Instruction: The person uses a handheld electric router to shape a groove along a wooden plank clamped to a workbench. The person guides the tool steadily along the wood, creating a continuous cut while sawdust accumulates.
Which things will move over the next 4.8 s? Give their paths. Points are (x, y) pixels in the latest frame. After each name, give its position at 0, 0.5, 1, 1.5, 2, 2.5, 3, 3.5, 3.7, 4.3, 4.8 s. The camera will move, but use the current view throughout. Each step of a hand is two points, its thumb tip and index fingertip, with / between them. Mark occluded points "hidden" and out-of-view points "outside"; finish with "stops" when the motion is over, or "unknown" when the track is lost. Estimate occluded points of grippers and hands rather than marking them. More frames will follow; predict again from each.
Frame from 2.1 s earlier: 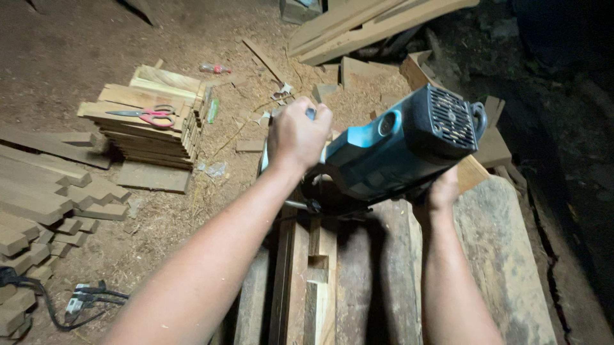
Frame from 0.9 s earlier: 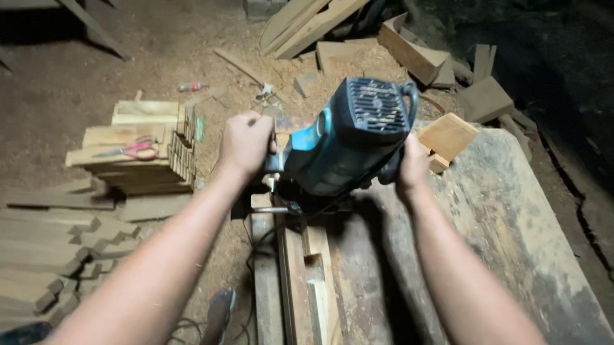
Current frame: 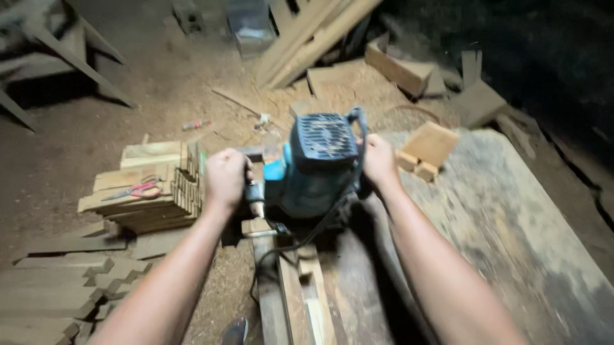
blue and black electric router: (312, 177) (312, 188) (344, 204) (315, 175) (318, 178) (318, 175) (319, 179) (319, 179) (322, 177) (324, 180) (326, 174)
right hand: (360, 153)/(359, 156) (355, 149)/(353, 149) (379, 162)/(378, 148) (381, 149)/(367, 151) (378, 151)/(362, 155) (377, 148)/(362, 154) (379, 153)/(365, 154) (372, 153)/(358, 147) (373, 156)/(364, 147) (377, 158)/(368, 150) (379, 150)/(367, 143)

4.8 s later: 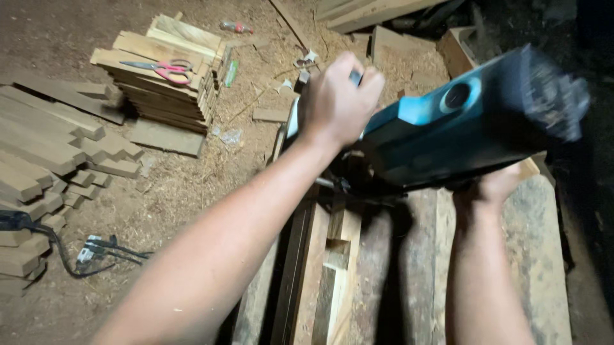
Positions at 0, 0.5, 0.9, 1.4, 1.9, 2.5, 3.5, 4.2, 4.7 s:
blue and black electric router: (441, 132) (441, 131) (428, 138) (440, 134) (437, 134) (431, 113) (406, 134) (404, 130) (403, 157)
left hand: (372, 68)/(360, 82) (375, 66)/(361, 78) (369, 70)/(357, 81) (373, 69)/(362, 81) (371, 68)/(358, 80) (370, 58)/(354, 68) (364, 69)/(353, 75) (359, 70)/(347, 78) (354, 78)/(343, 84)
right hand: (501, 136)/(488, 122) (503, 140)/(491, 127) (491, 146)/(478, 137) (504, 143)/(484, 133) (498, 142)/(487, 129) (506, 125)/(473, 129) (481, 141)/(460, 144) (467, 145)/(453, 147) (477, 148)/(453, 151)

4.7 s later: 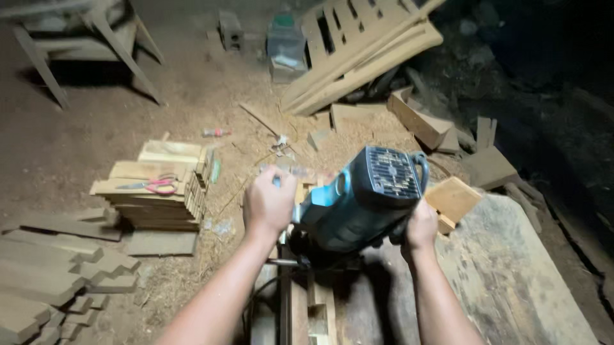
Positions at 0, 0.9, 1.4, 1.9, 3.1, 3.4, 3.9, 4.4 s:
blue and black electric router: (351, 209) (348, 197) (342, 198) (344, 187) (347, 190) (352, 188) (351, 184) (346, 190)
right hand: (417, 183)/(399, 190) (414, 185)/(399, 190) (412, 183)/(399, 181) (410, 181)/(397, 181) (419, 175)/(400, 176) (426, 177)/(406, 181) (422, 171)/(404, 176) (415, 176)/(399, 178)

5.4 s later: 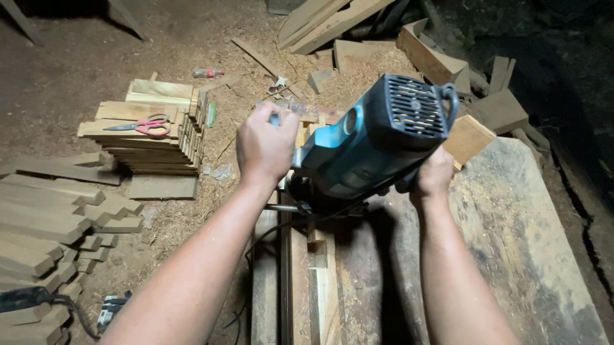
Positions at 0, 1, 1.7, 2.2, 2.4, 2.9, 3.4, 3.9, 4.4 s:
blue and black electric router: (358, 146) (362, 147) (356, 145) (367, 136) (364, 139) (362, 141) (360, 140) (363, 141) (369, 144)
left hand: (290, 113)/(284, 120) (290, 112)/(285, 119) (284, 112)/(279, 119) (293, 98)/(286, 108) (293, 105)/(286, 113) (289, 107)/(282, 115) (289, 107)/(281, 113) (284, 113)/(282, 124) (291, 108)/(290, 112)
right hand: (433, 135)/(414, 137) (433, 137)/(415, 142) (431, 135)/(411, 136) (447, 127)/(419, 139) (441, 129)/(419, 130) (438, 130)/(414, 133) (434, 128)/(414, 127) (429, 139)/(417, 134) (430, 134)/(418, 129)

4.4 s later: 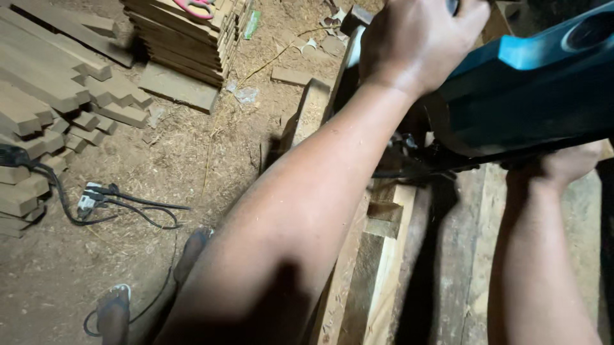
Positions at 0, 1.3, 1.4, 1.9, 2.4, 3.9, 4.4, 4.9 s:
blue and black electric router: (518, 94) (532, 85) (533, 86) (525, 83) (538, 81) (518, 93) (509, 90) (492, 102)
left hand: outside outside/(454, 11) outside/(458, 5) outside/(441, 21) outside/(466, 11) outside/(436, 26) (470, 2)/(439, 28) (459, 18)/(436, 50)
right hand: (581, 109)/(566, 98) (586, 112)/(570, 99) (586, 112)/(570, 99) (579, 111)/(570, 93) outside/(579, 86) outside/(556, 104) (596, 119)/(548, 108) (594, 106)/(560, 99)

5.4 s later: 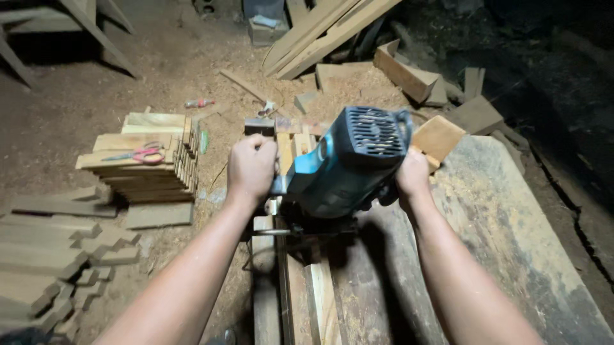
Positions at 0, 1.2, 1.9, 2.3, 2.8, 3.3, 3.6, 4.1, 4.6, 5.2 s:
blue and black electric router: (334, 171) (334, 163) (330, 162) (344, 167) (344, 166) (342, 170) (346, 167) (350, 163) (348, 169) (351, 160)
left hand: (273, 142)/(279, 158) (266, 146)/(272, 161) (264, 140)/(265, 153) (272, 141)/(271, 144) (274, 137)/(271, 142) (271, 142)/(270, 149) (276, 137)/(270, 143) stops
right hand: (399, 151)/(391, 154) (391, 148)/(387, 157) (388, 151)/(383, 157) (406, 150)/(394, 152) (407, 150)/(395, 151) (402, 152)/(391, 147) (407, 144)/(394, 145) (410, 147)/(397, 142) (403, 154)/(394, 148) (410, 148)/(393, 151)

